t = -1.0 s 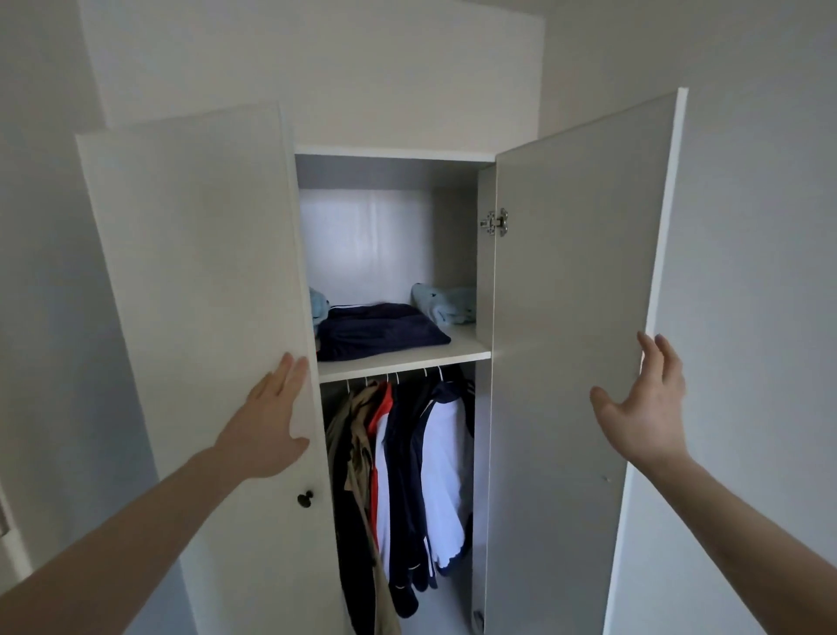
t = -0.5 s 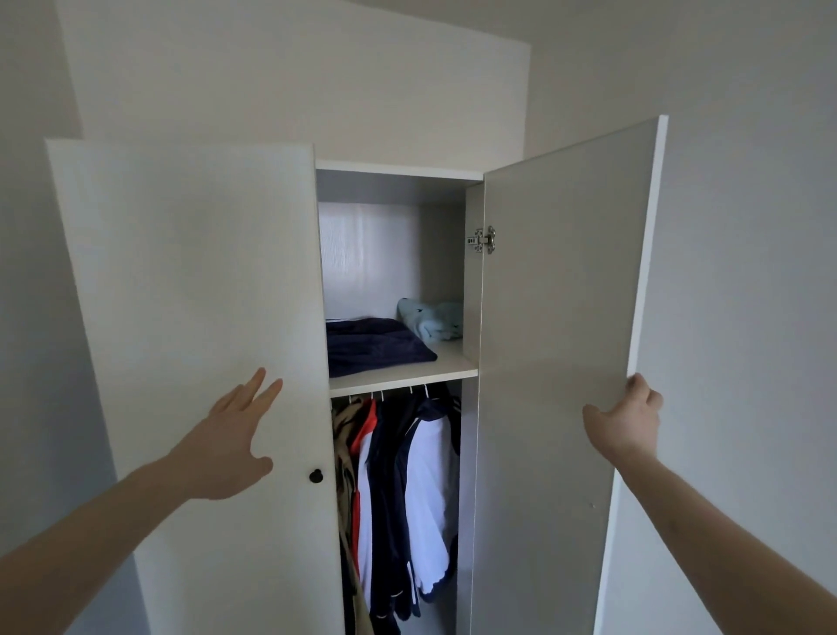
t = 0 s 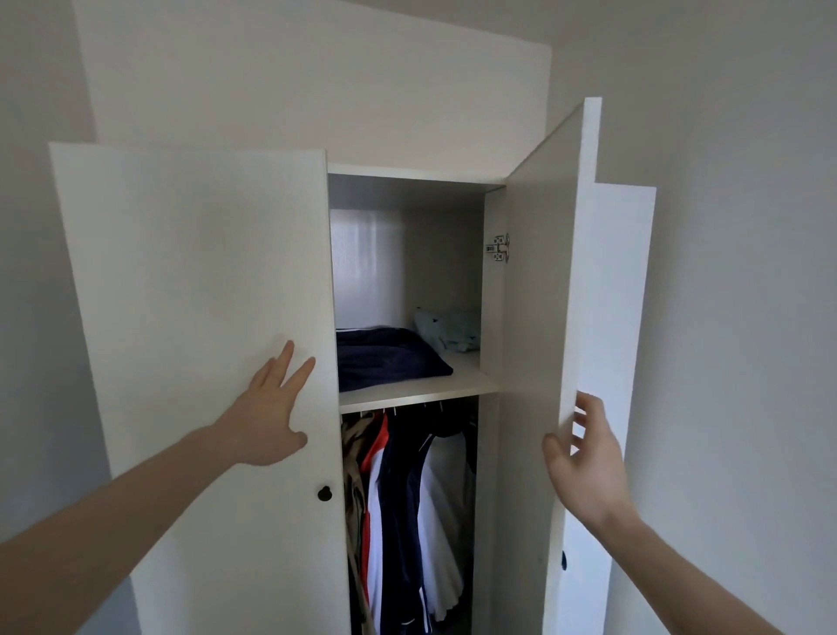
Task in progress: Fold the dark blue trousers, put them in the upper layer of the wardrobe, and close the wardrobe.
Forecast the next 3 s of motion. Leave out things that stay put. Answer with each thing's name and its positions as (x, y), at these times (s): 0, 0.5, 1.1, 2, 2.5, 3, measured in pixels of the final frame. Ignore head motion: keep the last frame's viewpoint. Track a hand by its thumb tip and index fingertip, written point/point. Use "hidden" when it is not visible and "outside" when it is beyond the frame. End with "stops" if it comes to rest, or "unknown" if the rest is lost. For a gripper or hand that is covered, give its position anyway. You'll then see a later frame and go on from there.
white wardrobe door with black knob: (216, 386) (241, 365) (257, 355) (268, 343) stops
white wardrobe door with black knob: (536, 393) (485, 352) (455, 322) stops
left hand: (304, 434)/(305, 350) (318, 401)/(312, 326) (305, 398)/(293, 331) (284, 408)/(288, 338) (286, 409)/(283, 341) (318, 427)/(320, 364)
right hand: (551, 436)/(562, 394) (438, 387)/(469, 319) (403, 373)/(420, 317) (389, 379)/(395, 325) (389, 383)/(392, 328) (393, 409)/(403, 355)

